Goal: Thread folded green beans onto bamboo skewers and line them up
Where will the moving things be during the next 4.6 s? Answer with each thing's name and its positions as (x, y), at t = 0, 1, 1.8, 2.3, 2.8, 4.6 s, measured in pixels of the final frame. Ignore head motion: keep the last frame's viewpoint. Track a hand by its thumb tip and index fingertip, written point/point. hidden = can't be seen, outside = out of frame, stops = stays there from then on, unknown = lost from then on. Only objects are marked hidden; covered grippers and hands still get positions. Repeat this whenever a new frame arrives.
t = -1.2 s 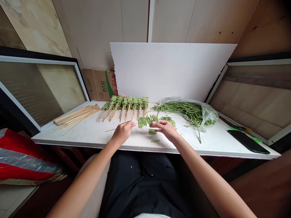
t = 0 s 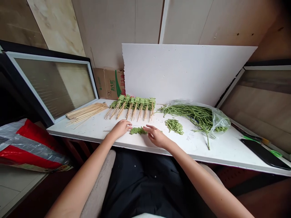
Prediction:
left hand: (132, 127)/(132, 128) (136, 132)/(140, 133) (133, 132)/(140, 131) (132, 132)/(139, 133) (132, 133)/(138, 135) unknown
right hand: (149, 134)/(142, 129) (138, 142)/(138, 134) (153, 135)/(143, 134) (151, 133)/(142, 134) (147, 132)/(138, 129) (141, 133)/(140, 127)

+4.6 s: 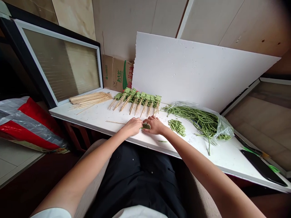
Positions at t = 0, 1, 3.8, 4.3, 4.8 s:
bamboo skewer full of green bean pieces: (144, 126) (137, 125) hidden hidden hidden
right hand: (144, 129)/(144, 122) (149, 126)/(148, 124) (182, 138)/(181, 136) (175, 135)/(174, 135) (166, 143)/(165, 141)

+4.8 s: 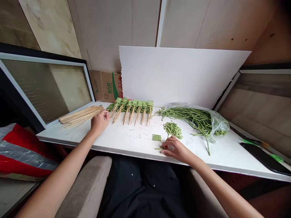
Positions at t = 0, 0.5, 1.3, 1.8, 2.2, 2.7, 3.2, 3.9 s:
thin bamboo skewer: hidden hidden hidden (158, 121) (157, 124) (155, 125) stops
short green bean piece: (159, 148) (162, 141) (174, 119) (198, 113) (192, 115) (190, 117) stops
left hand: (107, 115)/(108, 114) (80, 126)/(79, 125) (112, 112)/(113, 112) (137, 128)/(135, 129) (140, 130)/(138, 132) stops
right hand: (162, 150)/(162, 148) (165, 143)/(164, 143) (176, 120)/(172, 118) (201, 116)/(197, 113) (198, 116)/(192, 116) (195, 117)/(189, 117) stops

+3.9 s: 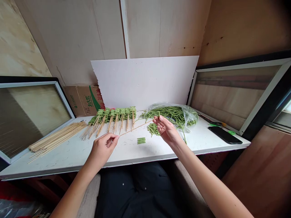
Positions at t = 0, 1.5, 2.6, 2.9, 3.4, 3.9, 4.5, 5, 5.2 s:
thin bamboo skewer: (131, 130) (132, 133) (124, 134) stops
short green bean piece: (159, 115) (146, 124) (135, 128) (134, 129) (134, 128) (135, 129) (135, 130) (131, 131) (132, 131)
right hand: (160, 117)/(158, 116) (147, 126)/(146, 127) (143, 142)/(141, 142) (142, 142)/(141, 143) (153, 123)/(152, 123) (156, 120)/(154, 119) (157, 119)/(154, 120) (154, 123)/(152, 123) (153, 123)/(152, 123)

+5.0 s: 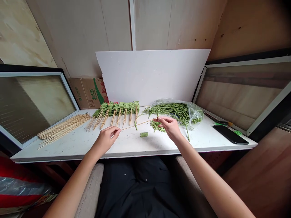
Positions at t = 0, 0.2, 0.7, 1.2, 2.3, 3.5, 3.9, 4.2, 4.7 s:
short green bean piece: (135, 125) (137, 125) (136, 126) (142, 128) (138, 125) stops
short green bean piece: (157, 117) (158, 117) (155, 118) (145, 126) (140, 125) (138, 124) stops
left hand: (120, 131)/(121, 133) (120, 131)/(121, 133) (120, 131)/(120, 133) (126, 133)/(127, 136) (123, 131)/(123, 133) (121, 131)/(122, 133) stops
right hand: (159, 118)/(157, 118) (158, 118)/(157, 118) (156, 120)/(155, 120) (145, 129)/(144, 129) (146, 135)/(145, 136) (159, 117)/(156, 117) stops

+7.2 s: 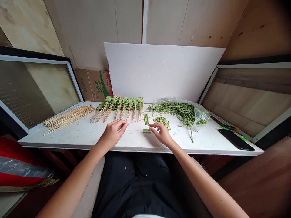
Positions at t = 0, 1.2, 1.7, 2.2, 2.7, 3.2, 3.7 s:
right hand: (150, 127)/(148, 127) (170, 113)/(166, 113) (169, 113)/(166, 113) (170, 113)/(166, 113) (169, 113)/(167, 113) (167, 115)/(167, 117) (168, 114)/(166, 114)

